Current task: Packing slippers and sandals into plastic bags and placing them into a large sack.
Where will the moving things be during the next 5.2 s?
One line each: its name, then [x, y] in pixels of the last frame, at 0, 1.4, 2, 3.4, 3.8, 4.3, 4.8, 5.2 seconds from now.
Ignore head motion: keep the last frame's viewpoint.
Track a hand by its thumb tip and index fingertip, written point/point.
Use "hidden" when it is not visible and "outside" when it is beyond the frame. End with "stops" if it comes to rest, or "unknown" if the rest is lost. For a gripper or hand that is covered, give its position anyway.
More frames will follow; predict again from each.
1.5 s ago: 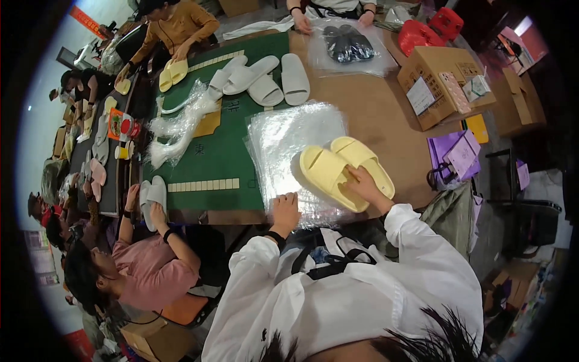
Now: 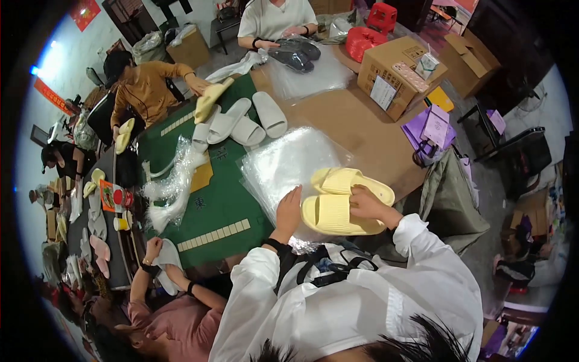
pair of yellow slippers: [346, 201] [369, 159] [363, 137] stops
clear plastic bag: [294, 181] [365, 165] [368, 139] [366, 146] stops
white and green milk carton: [427, 65] [427, 65] [427, 65] [427, 179] [393, 301] [334, 338] [372, 308] [423, 249]
left hand: [299, 200]/[300, 187] [385, 206]/[395, 196] [427, 161]/[429, 152] [452, 344]/[454, 339] outside outside outside [451, 344]/[451, 342]
right hand: [349, 210]/[352, 206] [369, 160]/[372, 157] [404, 155]/[401, 153] [444, 181]/[445, 160] [431, 323]/[436, 353] outside [414, 335]/[392, 357] [463, 257]/[463, 272]

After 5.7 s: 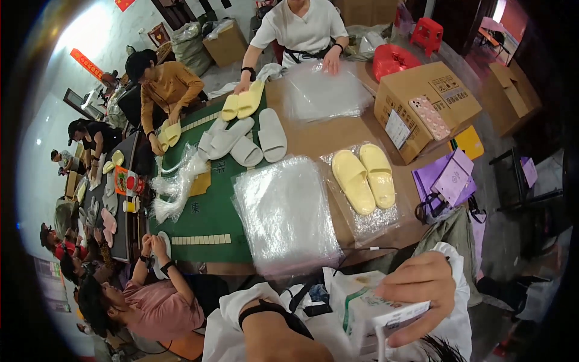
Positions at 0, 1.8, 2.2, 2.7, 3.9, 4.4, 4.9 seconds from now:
white and green milk carton: [373, 312] [456, 101] stops
pair of light grey slippers: [260, 142] [260, 142] [259, 143] [291, 150] [319, 249] [325, 264] [304, 259]
left hand: outside [197, 252]/[217, 238] [281, 269]/[285, 258] [281, 256]/[287, 241] [287, 260]/[286, 246] [284, 254]/[287, 242] [290, 274]/[300, 271]
right hand: [388, 317]/[383, 343] [260, 154]/[258, 138] [252, 156]/[249, 141] [284, 148]/[301, 147] [333, 246]/[331, 240] [331, 266]/[330, 259] [315, 266]/[319, 261]

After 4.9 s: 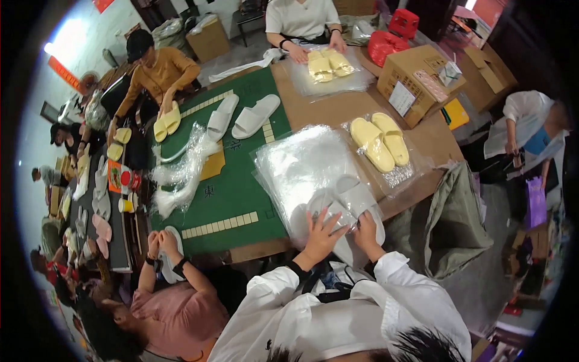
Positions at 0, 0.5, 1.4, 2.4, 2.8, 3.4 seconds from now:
pair of light grey slippers: [346, 217] [343, 195] [389, 126] [386, 121] stops
clear plastic bag: [312, 186] [327, 184] [393, 133] stops
pair of light grey slippers: [171, 254] [171, 254] [171, 254] [246, 193] [332, 190] [355, 187]
left hand: [335, 235]/[347, 228] [313, 209]/[305, 193] [403, 184]/[401, 164] [246, 185]/[240, 183] [331, 182]/[329, 182] [329, 239]/[330, 229]
right hand: [354, 226]/[357, 219] [353, 204]/[357, 200] [402, 130]/[404, 119] [351, 207]/[350, 204] [370, 203]/[369, 200] [347, 191]/[355, 187]

